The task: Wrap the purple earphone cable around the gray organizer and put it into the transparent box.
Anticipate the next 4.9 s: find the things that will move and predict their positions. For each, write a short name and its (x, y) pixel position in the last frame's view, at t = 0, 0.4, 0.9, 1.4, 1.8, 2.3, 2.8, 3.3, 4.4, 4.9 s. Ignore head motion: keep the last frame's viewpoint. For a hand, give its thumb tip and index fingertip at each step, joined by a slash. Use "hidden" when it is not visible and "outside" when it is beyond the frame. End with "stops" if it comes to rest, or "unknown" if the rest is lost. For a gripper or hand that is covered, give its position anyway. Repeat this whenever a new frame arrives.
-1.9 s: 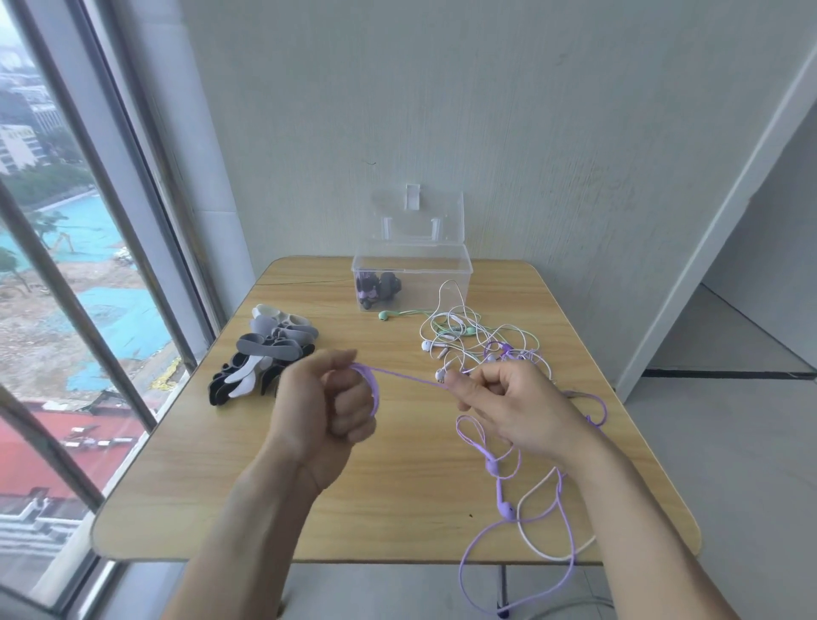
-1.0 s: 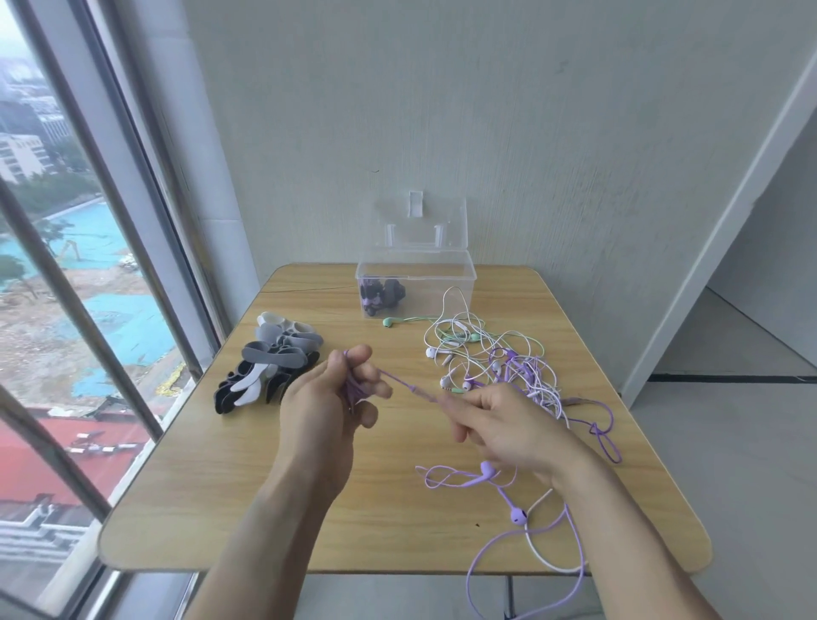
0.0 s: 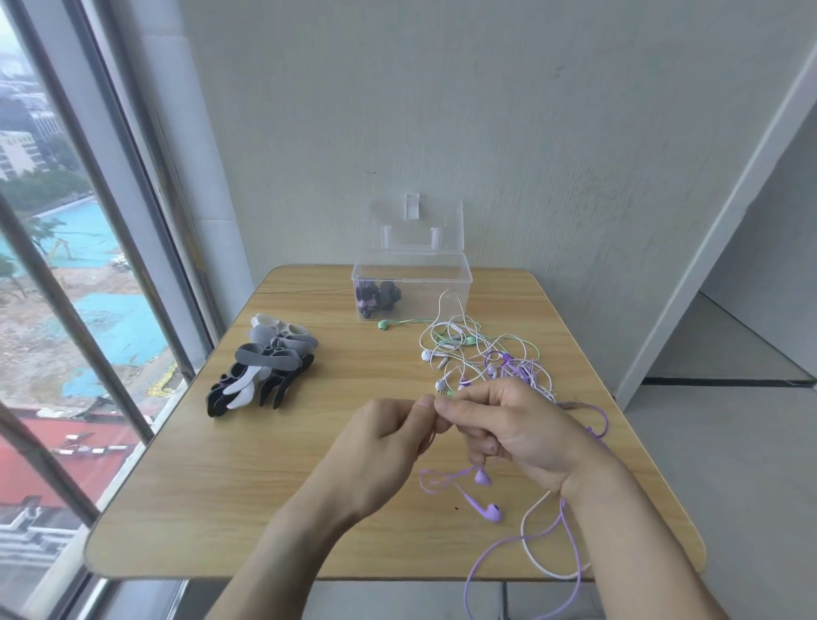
purple earphones: (462, 481) (402, 394) (305, 376) (338, 371) (408, 394) (393, 381) (393, 392) (331, 363) (313, 370) (383, 385)
left hand: (438, 389)/(421, 456) (388, 362)/(405, 427) (281, 363)/(266, 393) (320, 348)/(300, 389) (393, 362)/(365, 408) (339, 356)/(320, 405) (436, 390)/(405, 427) (343, 348)/(331, 388) (320, 363)/(309, 400) (408, 393)/(414, 406)
right hand: (434, 404)/(434, 431) (436, 413)/(445, 417) (508, 369)/(501, 377) (488, 381)/(478, 370) (412, 420)/(421, 419) (448, 374)/(466, 404) (413, 392)/(419, 396) (456, 361)/(461, 367) (490, 353)/(489, 357) (407, 417)/(390, 368)

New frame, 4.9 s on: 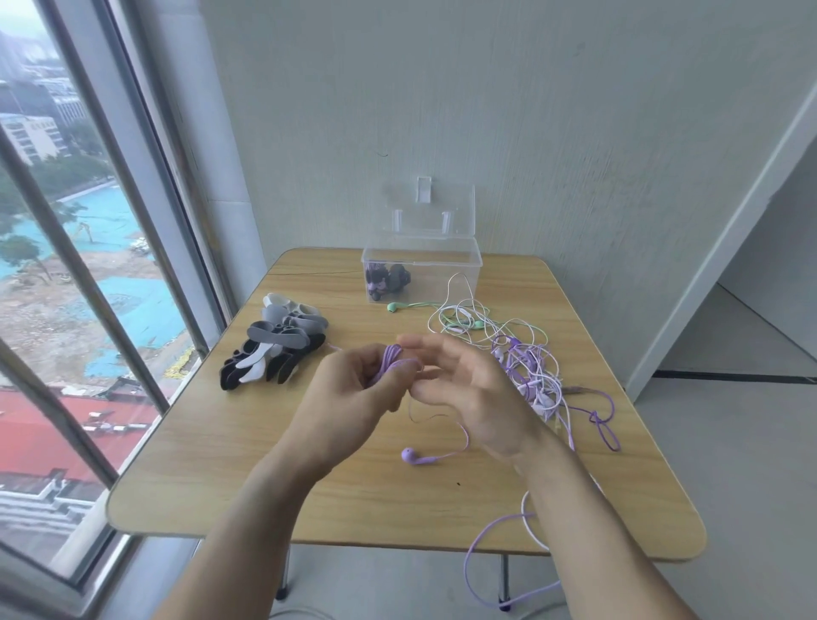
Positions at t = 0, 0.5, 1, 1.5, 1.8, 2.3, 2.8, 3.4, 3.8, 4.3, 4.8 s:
purple earphones: (389, 360) (398, 375) (380, 363) (421, 447) (412, 425) (375, 348) (363, 333) (427, 418) (416, 396) (274, 343) (254, 334)
gray cable organizer: (277, 336) (277, 336) (277, 336) (277, 336) (277, 336) (277, 336) (277, 336) (277, 336) (277, 336) (277, 336) (270, 316)
left hand: (413, 368)/(419, 382) (412, 373)/(386, 402) (363, 329)/(384, 323) (393, 365)/(404, 408) (411, 369)/(382, 405) (351, 317)/(376, 318) (379, 329)/(390, 327) (415, 373)/(399, 401) (412, 380)/(402, 404) (260, 350)/(268, 347) (239, 334)/(254, 318)
right hand: (412, 392)/(397, 345) (455, 333)/(459, 372) (403, 398)/(399, 426) (398, 383)/(400, 408) (423, 375)/(433, 386) (422, 378)/(411, 385) (409, 388)/(411, 384) (411, 365)/(415, 379) (406, 370)/(412, 383) (356, 375)/(334, 373) (299, 328)/(305, 316)

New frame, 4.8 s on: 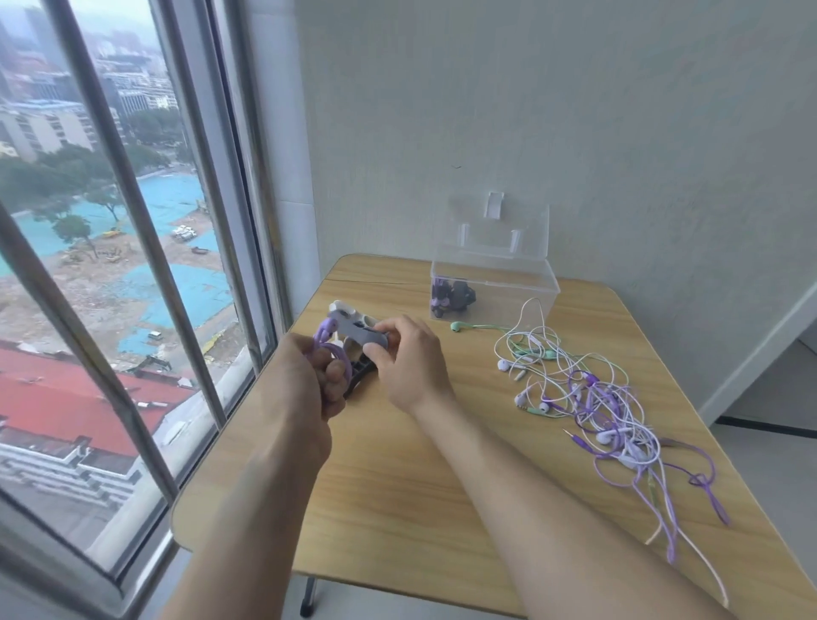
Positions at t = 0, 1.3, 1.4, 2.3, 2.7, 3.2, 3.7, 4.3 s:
purple earphones: (334, 350) (532, 391) (539, 392) (532, 411) (542, 415) (503, 460) (508, 432) (508, 447)
gray cable organizer: (361, 335) (645, 453) (660, 447) (630, 483) (649, 512) (645, 497) (604, 463) (606, 469)
left hand: (318, 348)/(337, 333) (541, 402)/(552, 431) (546, 404)/(562, 427) (523, 399)/(544, 411) (560, 412)/(532, 461) (500, 430)/(496, 464) (488, 407)/(493, 422) (508, 433)/(505, 459)
right hand: (370, 344)/(375, 331) (557, 447)/(565, 438) (569, 437)/(571, 427) (541, 445)/(534, 439) (565, 452)/(542, 420) (514, 458)/(498, 439) (508, 430)/(499, 426) (513, 433)/(508, 432)

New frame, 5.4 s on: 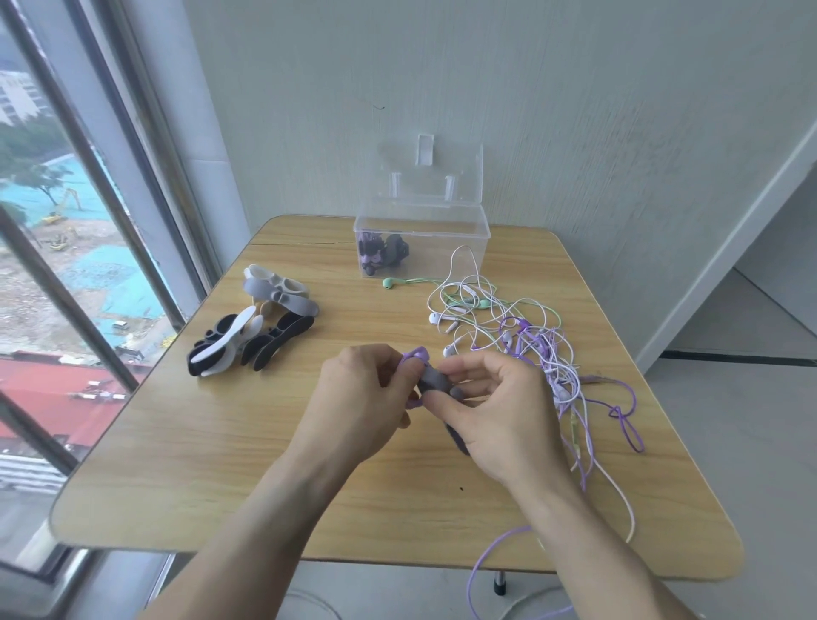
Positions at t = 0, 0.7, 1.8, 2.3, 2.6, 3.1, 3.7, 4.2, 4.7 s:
purple earphones: (414, 359) (410, 353) (419, 358) (418, 356) (418, 362) (430, 358) (431, 363) (439, 368) (405, 344)
gray cable organizer: (439, 390) (434, 412) (432, 416) (427, 411) (423, 421) (429, 417) (442, 397) (457, 389) (433, 350)
left hand: (415, 355)/(419, 383) (413, 357)/(413, 374) (426, 371)/(409, 378) (416, 368)/(414, 368) (413, 378)/(414, 372) (426, 369)/(428, 372) (425, 379)/(422, 387) (452, 430)/(444, 401) (436, 368)/(417, 369)
right hand: (420, 396)/(434, 373) (422, 376)/(466, 391) (437, 400)/(435, 360) (421, 402)/(438, 365) (424, 418)/(439, 374) (430, 402)/(448, 367) (454, 371)/(460, 353) (464, 354)/(465, 349) (424, 378)/(441, 326)

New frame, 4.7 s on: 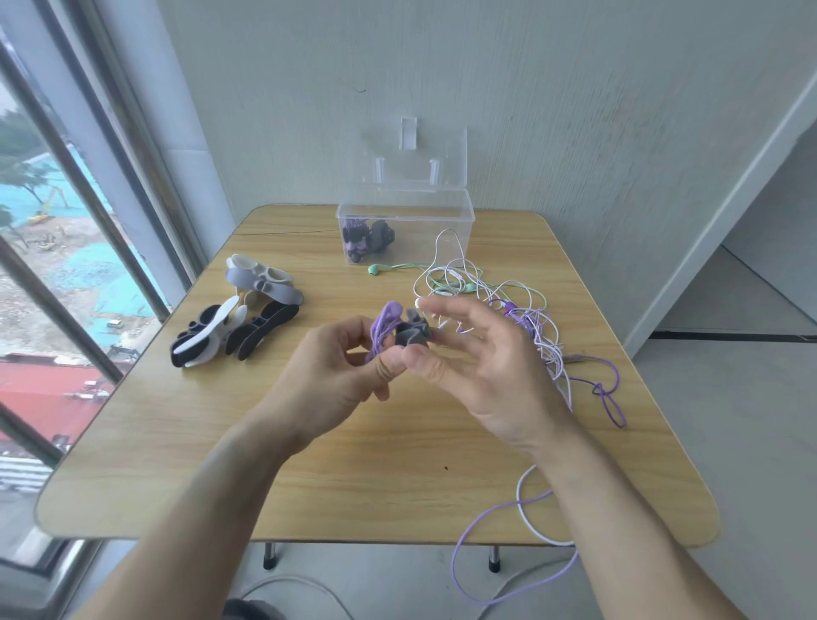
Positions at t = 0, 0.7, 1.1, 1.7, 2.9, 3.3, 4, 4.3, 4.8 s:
purple earphones: (384, 327) (396, 344) (411, 353) (412, 355) (407, 355) (409, 349) (416, 340) (415, 339) (395, 336)
gray cable organizer: (412, 332) (425, 345) (432, 373) (448, 387) (449, 383) (447, 378) (441, 369) (414, 346) (408, 335)
left hand: (415, 349)/(399, 353) (430, 362)/(421, 358) (432, 366)/(406, 379) (438, 373)/(415, 380) (440, 390)/(417, 380) (434, 379)/(420, 367) (422, 356)/(427, 352) (403, 351)/(411, 342) (382, 323)/(378, 336)
right hand: (403, 360)/(420, 308) (404, 349)/(414, 363) (438, 365)/(423, 351) (411, 353)/(410, 369) (430, 365)/(425, 352) (426, 363)/(441, 347) (430, 348)/(413, 353) (413, 375)/(411, 338) (416, 338)/(411, 315)

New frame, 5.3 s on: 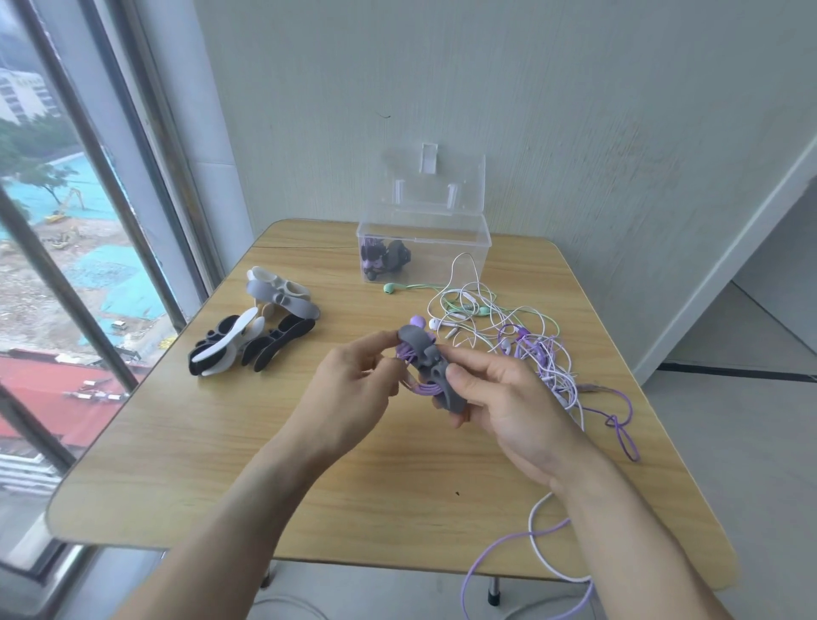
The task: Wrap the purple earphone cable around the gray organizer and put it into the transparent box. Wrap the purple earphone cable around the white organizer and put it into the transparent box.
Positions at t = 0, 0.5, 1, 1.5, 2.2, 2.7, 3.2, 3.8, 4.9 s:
purple earphones: (414, 368) (409, 393) (415, 354) (432, 203) (412, 259) stops
gray cable organizer: (430, 368) (429, 394) (430, 356) (434, 195) (414, 262) stops
purple earphones: (543, 362) (543, 362) (543, 362) (543, 362) (543, 362) (543, 362) (548, 406) (526, 379) (525, 377)
white earphones: (558, 386) (558, 386) (558, 386) (558, 386) (558, 386) (558, 386) (543, 395) (501, 374) (479, 390)
left hand: (398, 360)/(431, 346) (397, 354)/(403, 363) (396, 344)/(406, 353) (381, 339)/(383, 328) (387, 349)/(383, 351) (433, 349)/(431, 335) (560, 483)/(508, 481) (375, 343)/(399, 341) (358, 314)/(381, 342)
right hand: (443, 369)/(418, 346) (439, 391)/(415, 359) (423, 346)/(431, 328) (427, 197)/(432, 184) (418, 228)/(434, 239) (499, 300)/(506, 310) (543, 461)/(557, 458) (603, 348)/(580, 356) (637, 333)/(644, 353)

